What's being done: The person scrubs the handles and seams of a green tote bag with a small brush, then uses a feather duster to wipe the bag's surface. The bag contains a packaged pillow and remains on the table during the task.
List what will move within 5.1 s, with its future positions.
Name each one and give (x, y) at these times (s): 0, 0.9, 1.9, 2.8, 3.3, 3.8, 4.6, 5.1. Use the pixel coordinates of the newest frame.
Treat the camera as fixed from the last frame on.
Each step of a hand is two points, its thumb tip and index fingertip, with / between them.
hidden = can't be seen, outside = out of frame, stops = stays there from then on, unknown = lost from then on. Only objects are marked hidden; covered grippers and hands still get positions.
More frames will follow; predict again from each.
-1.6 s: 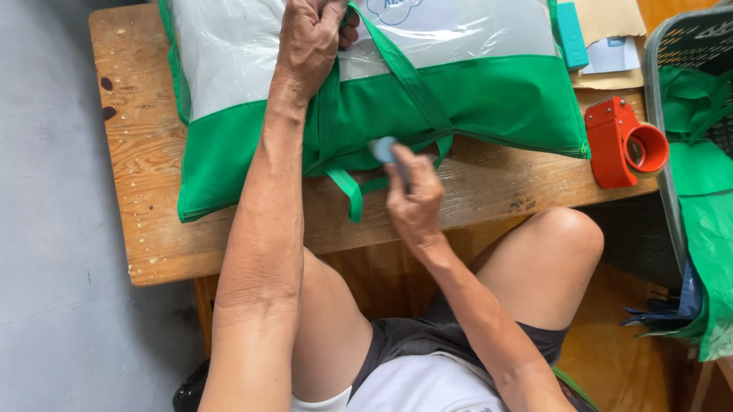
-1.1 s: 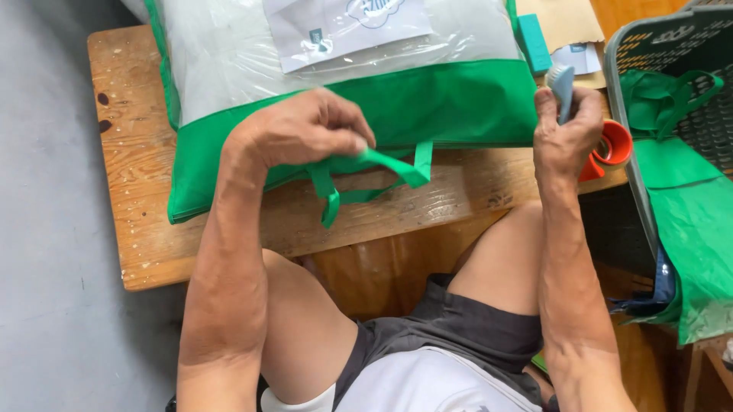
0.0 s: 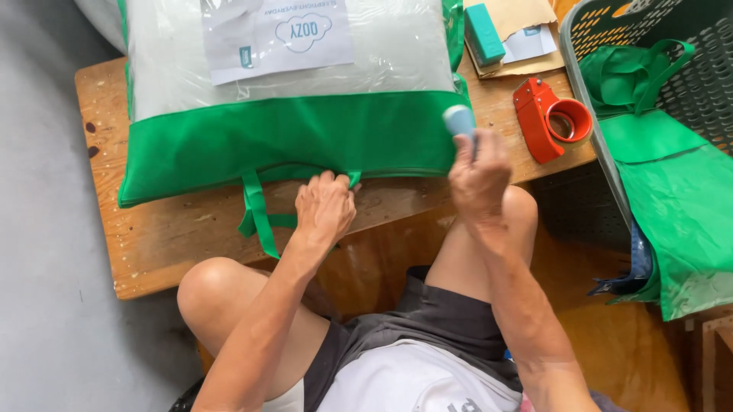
green tote bag with packaged pillow: (292, 69) (290, 80) (293, 68) (298, 64) (299, 65) (298, 118) (328, 123) (328, 118)
small light blue brush: (464, 130) (491, 174) (500, 154) (480, 51) (469, 41) (433, 73) (438, 74) (423, 78)
left hand: (350, 192)/(342, 194) (349, 204)/(344, 213) (388, 192)/(361, 182) (435, 157)/(438, 142) (172, 114)/(159, 118) (277, 211)/(255, 234) (247, 137)/(245, 153) (223, 94)/(228, 119)
right hand: (457, 135)/(466, 132) (497, 163)/(485, 161) (502, 162)/(491, 147) (458, 64)/(463, 66) (465, 47)/(475, 52) (421, 75)/(434, 82) (428, 74)/(427, 86) (413, 83)/(417, 84)

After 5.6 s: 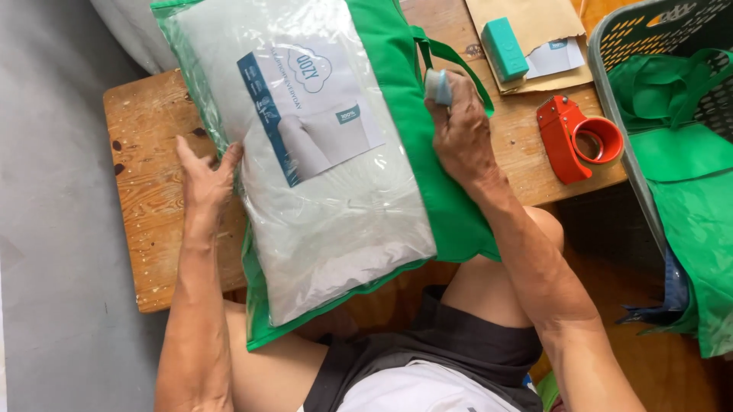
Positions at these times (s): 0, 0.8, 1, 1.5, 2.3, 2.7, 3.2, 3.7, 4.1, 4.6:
green tote bag with packaged pillow: (332, 149) (333, 110) (330, 108) (319, 129) (324, 143) (317, 133) (319, 128) (335, 125) (335, 124) (328, 128)
small light blue brush: (440, 92) (549, 25) (551, 36) (557, 61) stops
flat empty green tote bags: (687, 212) (687, 212) (687, 212) (687, 212) (687, 212) (687, 212) (687, 212) (687, 212) outside outside
left hand: (237, 141)/(181, 134) (398, 216)/(357, 134) (396, 217)/(355, 132) (360, 222)/(311, 168) (326, 266)/(280, 253) (292, 267)/(226, 269) (397, 259)/(398, 241) (408, 248)/(399, 237) (400, 252)/(388, 242) (387, 258)/(375, 247)
right hand: (431, 100)/(440, 85) (553, 34)/(554, 30) (488, 25)/outside (344, 156)/(357, 89) (363, 142)/(395, 87) (397, 168)/(413, 122) (731, 217)/(724, 213) (642, 296)/(662, 305) outside (665, 250)/(676, 225)

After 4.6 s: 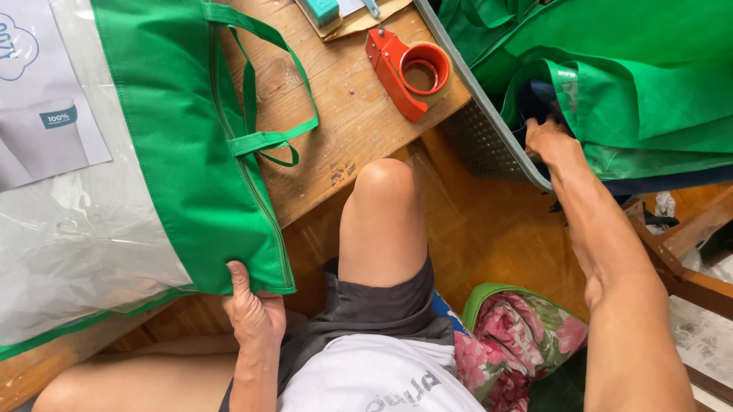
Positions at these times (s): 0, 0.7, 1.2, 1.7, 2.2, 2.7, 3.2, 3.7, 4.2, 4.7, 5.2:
green tote bag with packaged pillow: (92, 143) (173, 167) (185, 154) (167, 143) (166, 119) (167, 120) (164, 113) (98, 122) (1, 188) outside outside
brown feather duster: hidden hidden hidden hidden hidden hidden hidden (555, 151) (405, 152) (223, 57) (232, 39)
flat empty green tote bags: (636, 86) (650, 142) (656, 149) hidden hidden hidden hidden hidden hidden hidden hidden
flat empty blue tote bags: (538, 103) (538, 103) (538, 103) (538, 103) (607, 105) (604, 86) (542, 55) stops
left hand: (230, 264)/(232, 250) (236, 267)/(233, 249) (237, 266)/(243, 249) (231, 265)/(236, 252) (236, 265)/(237, 253) (240, 266)/(231, 253) (234, 264)/(235, 261) (231, 267)/(233, 252) (92, 326)/(122, 304) (1, 367)/(42, 361) outside
right hand: (528, 154)/(534, 127) (511, 209)/(498, 197) (706, 209)/(646, 181) (603, 29)/(619, 16) (659, 147)/(666, 151) (582, 25)/(577, 22) (514, 160)/(521, 168) (572, 181)/(579, 181) (424, 296)/(426, 280) (261, 157)/(269, 156) (263, 140)/(258, 146)

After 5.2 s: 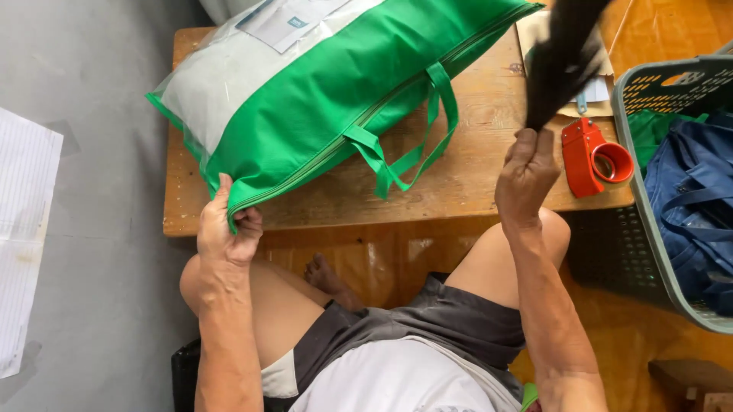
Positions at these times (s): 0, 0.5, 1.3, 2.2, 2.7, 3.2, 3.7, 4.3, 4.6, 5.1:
green tote bag with packaged pillow: (326, 80) (329, 89) (317, 91) (319, 110) (320, 96) (299, 108) (307, 105) (325, 100) (318, 105) (324, 101)
brown feather duster: (559, 69) (553, 70) (494, 86) (313, 84) (189, 121) (341, 143) (329, 112) (248, 129) outside (392, 63)
left hand: (223, 172)/(229, 194) (247, 189)/(255, 208) (244, 191)/(254, 209) (239, 255)/(293, 217) (237, 255)/(296, 215) (221, 257)/(275, 214) (271, 223)/(275, 225) (284, 236)/(293, 243) (283, 239)/(290, 243) (274, 241)/(280, 254)
right hand: (521, 136)/(507, 140) (527, 127)/(549, 94) (448, 155)/(447, 145) (359, 166)/(317, 115) (302, 164)/(265, 143) (393, 237)/(365, 210) (405, 190)/(372, 158) (358, 140)/(312, 122) (399, 10)/(393, 16) (443, 144)/(427, 114)

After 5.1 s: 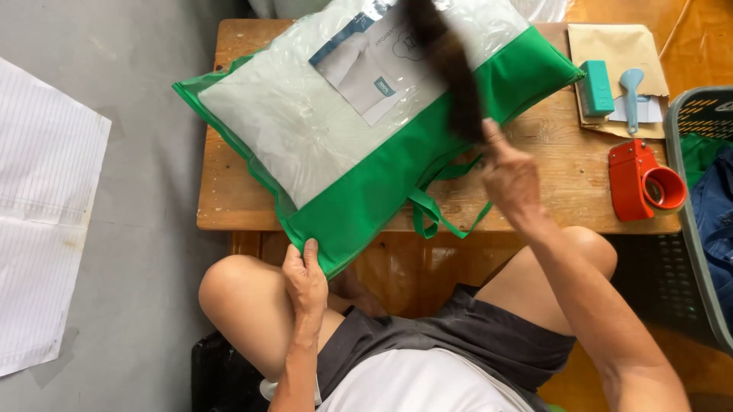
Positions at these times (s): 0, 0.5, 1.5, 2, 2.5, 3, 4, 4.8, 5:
green tote bag with packaged pillow: (372, 103) (365, 99) (363, 100) (356, 111) (346, 95) (366, 91) (334, 102) (343, 103) (334, 96)
brown feather duster: (450, 69) (366, 169) (361, 181) (423, 143) (479, 133) (550, 141) (575, 117) (399, 126) (429, 70)
left hand: (309, 242)/(314, 255) (317, 242)/(315, 250) (350, 197)/(346, 211) (341, 197)/(336, 201) (282, 180)/(271, 179) (399, 211)/(357, 199) (343, 219)/(320, 207) (340, 178)/(286, 126) (322, 175)/(272, 121)
right hand: (495, 156)/(482, 124) (445, 213)/(437, 197) (431, 259)/(428, 263) (447, 227)/(450, 235) (495, 214)/(485, 224) (537, 234)/(519, 245) (540, 183)/(525, 193) (464, 201)/(457, 175) (456, 167)/(450, 141)

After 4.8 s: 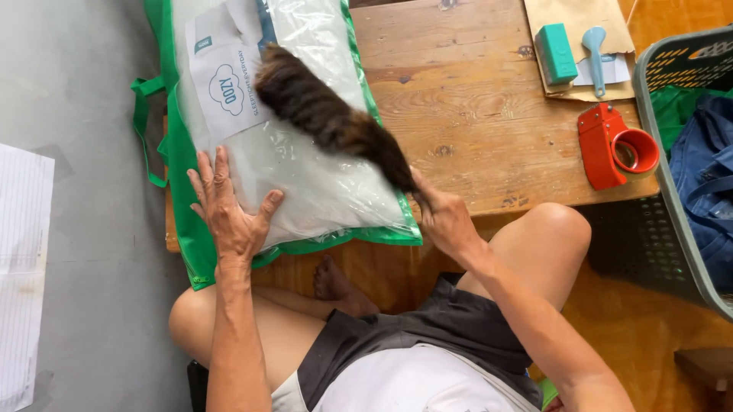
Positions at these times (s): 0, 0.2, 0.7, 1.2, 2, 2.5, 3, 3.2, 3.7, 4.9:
green tote bag with packaged pillow: (281, 114) (271, 108) (258, 108) (261, 112) (258, 118) (273, 106) (207, 128) (324, 94) (393, 106) (390, 92)
brown feather duster: (346, 128) (365, 67) (309, 18) (379, 1) (306, 146) (402, 130) (345, 133) (474, 121) (526, 106) (374, 169)
left hand: (287, 192)/(222, 147) (269, 191)/(209, 144) (257, 200)/(202, 155) (262, 202)/(209, 154) (263, 200)/(205, 153) (184, 207)/(173, 222) (115, 140)/(89, 119) (419, 144)/(417, 110) (329, 142)/(287, 144) (321, 232)/(312, 224)
right hand: (424, 196)/(412, 171) (410, 162)/(398, 137) (385, 62)/(377, 36) (390, 30)/(386, 10) (405, 190)/(397, 188) (411, 227)/(414, 210) (362, 210)/(357, 215) (450, 217)/(437, 219) (478, 174)/(502, 156) (416, 255)/(421, 266)

